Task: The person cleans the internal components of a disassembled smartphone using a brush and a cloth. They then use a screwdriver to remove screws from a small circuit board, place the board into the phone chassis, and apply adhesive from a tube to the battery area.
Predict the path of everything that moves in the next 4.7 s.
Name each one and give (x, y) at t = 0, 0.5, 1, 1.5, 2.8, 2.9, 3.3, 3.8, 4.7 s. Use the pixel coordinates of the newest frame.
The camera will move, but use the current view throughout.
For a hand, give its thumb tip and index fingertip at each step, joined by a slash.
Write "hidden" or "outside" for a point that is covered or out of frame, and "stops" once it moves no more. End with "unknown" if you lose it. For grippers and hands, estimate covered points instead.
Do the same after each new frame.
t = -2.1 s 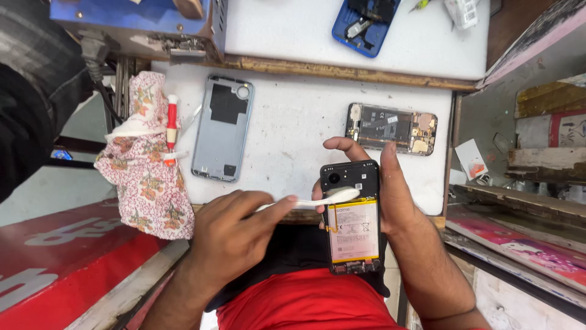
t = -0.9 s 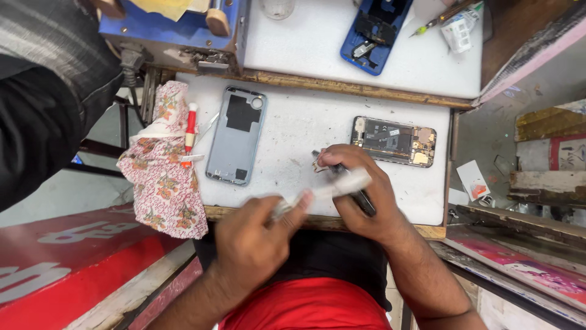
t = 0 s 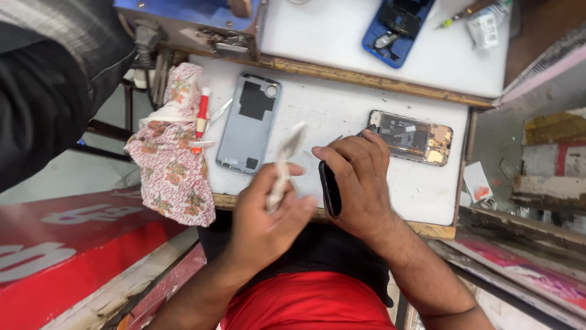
black phone chassis with yellow-edged battery: (334, 183) (352, 164) (350, 167) (348, 168) (379, 151) (369, 154) (329, 154) (352, 170) (342, 169)
white toothbrush: (283, 170) (305, 160) (304, 161) (304, 162) (275, 170) (275, 170) (256, 156) (287, 145) (325, 204)
left hand: (309, 202)/(299, 179) (321, 183)/(319, 179) (318, 187)/(311, 191) (315, 191)/(309, 192) (298, 190)/(293, 166) (305, 190)/(300, 165) (283, 167)/(278, 149) (271, 174)/(271, 145) (298, 222)/(316, 199)
right hand: (322, 174)/(318, 147) (306, 180)/(324, 143) (295, 190)/(315, 150) (304, 175)/(314, 147) (399, 156)/(438, 106) (392, 155)/(427, 105) (363, 163)/(382, 117) (345, 179)/(354, 162) (338, 176)/(351, 167)

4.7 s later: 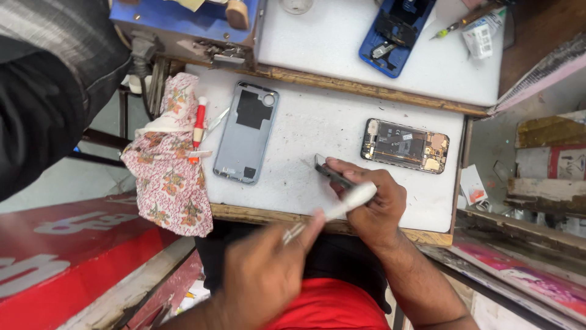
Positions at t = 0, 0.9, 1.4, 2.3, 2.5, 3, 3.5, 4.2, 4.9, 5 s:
black phone chassis with yellow-edged battery: (341, 179) (360, 168) (364, 164) (372, 167) (375, 164) (374, 160) (373, 150) (368, 151) (381, 183) (379, 187)
white toothbrush: (325, 215) (298, 145) (277, 171) stops
left hand: (298, 234)/(316, 211) (293, 165)/(289, 140) (371, 174)/(364, 146) (370, 172)/(370, 157) (371, 165)/(372, 150) (374, 162)/(372, 147) (379, 158)/(370, 146) (378, 162)/(375, 146) (381, 192)/(373, 174) (381, 197)/(375, 177)
right hand: (337, 186)/(350, 178) (355, 173)/(373, 168) (360, 169)/(371, 159) (362, 172)/(374, 164) (363, 170)/(375, 162) (365, 167)/(377, 159) (387, 158)/(409, 143) (387, 150)/(394, 153) (414, 178)/(399, 168) (404, 191)/(398, 179)

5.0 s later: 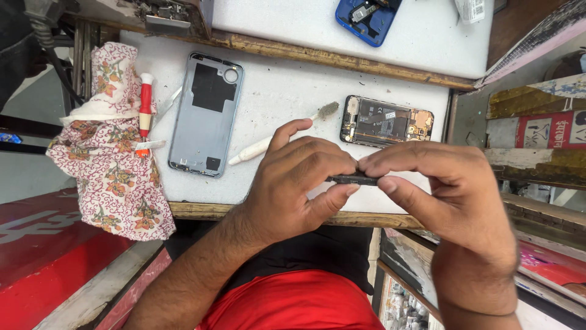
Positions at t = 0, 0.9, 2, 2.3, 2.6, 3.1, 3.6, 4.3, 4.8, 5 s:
black phone chassis with yellow-edged battery: (353, 179) (358, 189) (349, 182) (349, 189) (356, 185) (350, 178) (318, 183) (324, 184) (326, 184) (319, 189)
left hand: (356, 191)/(349, 168) (361, 200)/(353, 180) (354, 188)/(345, 170) (357, 193)/(349, 178) (356, 191)/(345, 177) (350, 185)/(341, 163) (320, 209)/(315, 196) (326, 211)/(298, 199) (343, 217)/(303, 196) (304, 214)/(303, 206)
right hand: (382, 183)/(375, 169) (393, 192)/(377, 178) (379, 185)/(359, 170) (364, 192)/(367, 184) (379, 191)/(372, 177) (348, 193)/(357, 166) (327, 204)/(341, 189) (321, 205)/(335, 195) (331, 209)/(367, 202) (333, 215)/(363, 199)

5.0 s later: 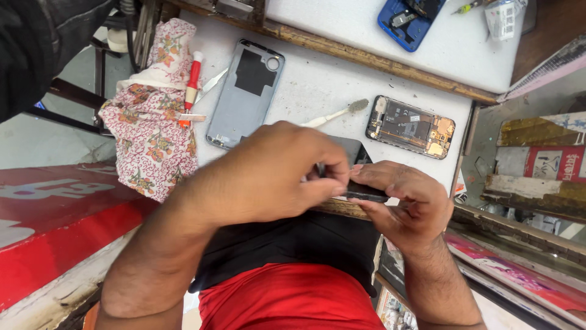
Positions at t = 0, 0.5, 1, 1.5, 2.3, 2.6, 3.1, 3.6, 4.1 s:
black phone chassis with yellow-edged battery: (352, 172) (352, 172) (356, 169) (354, 164) (366, 140) (362, 139) (375, 150) (376, 169) (367, 177)
left hand: (339, 189)/(337, 184) (344, 188)/(340, 177) (338, 178)/(340, 159) (349, 186)/(341, 172) (381, 179)/(366, 118) (379, 168)/(360, 99) (380, 183)/(369, 127) (362, 182)/(363, 144) (351, 184)/(355, 167)
right hand: (358, 201)/(390, 188) (358, 194)/(375, 181) (370, 182)/(386, 173) (371, 183)/(390, 175) (385, 143)/(381, 122) (389, 158)/(392, 139) (409, 160)/(396, 165) (369, 179)/(377, 161) (353, 184)/(366, 166)

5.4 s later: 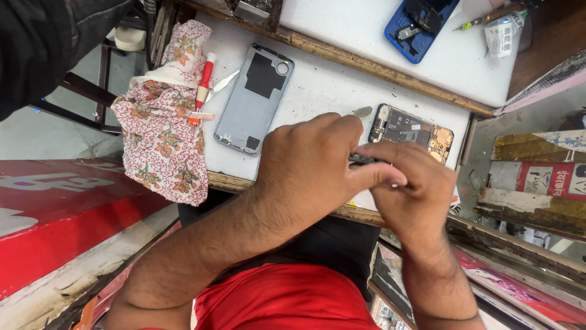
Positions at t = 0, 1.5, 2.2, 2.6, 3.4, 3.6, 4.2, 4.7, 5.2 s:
black phone chassis with yellow-edged battery: (361, 159) (364, 139) (351, 143) (366, 139) (354, 142) (362, 141) (360, 141) stops
left hand: (389, 174)/(345, 149) (360, 137)/(342, 130) (384, 152)/(336, 137) (358, 136)/(342, 131) (385, 150)/(336, 137) (356, 139)/(348, 131) (347, 141)/(340, 134) (350, 131)/(350, 121) (353, 117)/(341, 114)
right hand: (365, 160)/(366, 146) (353, 146)/(369, 131) (366, 148)/(365, 132) (355, 144)/(370, 130) (371, 148)/(367, 135) (354, 145)/(367, 131) (352, 147)/(365, 131) (355, 143)/(367, 128) (363, 138)/(374, 122)

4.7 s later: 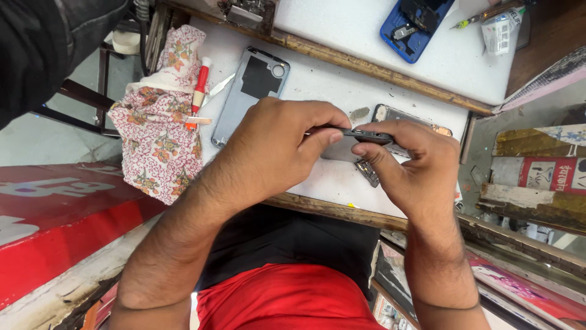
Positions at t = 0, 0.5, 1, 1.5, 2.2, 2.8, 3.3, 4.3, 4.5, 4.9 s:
black phone chassis with yellow-edged battery: (355, 141) (354, 139) (370, 141) (343, 158) (324, 143) (327, 137) stops
white toothbrush: (356, 115) (356, 115) (356, 115) (306, 140) (178, 91) (201, 103) stops
small flat metal blade: (198, 120) (198, 120) (198, 120) (198, 120) (198, 120) (212, 125) hidden hidden hidden hidden
left hand: (346, 133)/(346, 123) (350, 119)/(338, 116) (343, 116)/(347, 97) (297, 158)/(284, 145) (172, 133)/(156, 133) (203, 133)/(198, 118) (235, 165)/(235, 158) (304, 189)/(299, 178) (302, 191)/(302, 178) (305, 189)/(300, 171)
right hand: (353, 144)/(364, 129) (360, 139)/(371, 123) (389, 143)/(401, 130) (354, 186)/(356, 188) (318, 189)/(309, 174) (317, 195)/(323, 174) (328, 195)/(336, 177) (322, 198)/(321, 184) (325, 197)/(327, 176) (328, 197)/(334, 171)

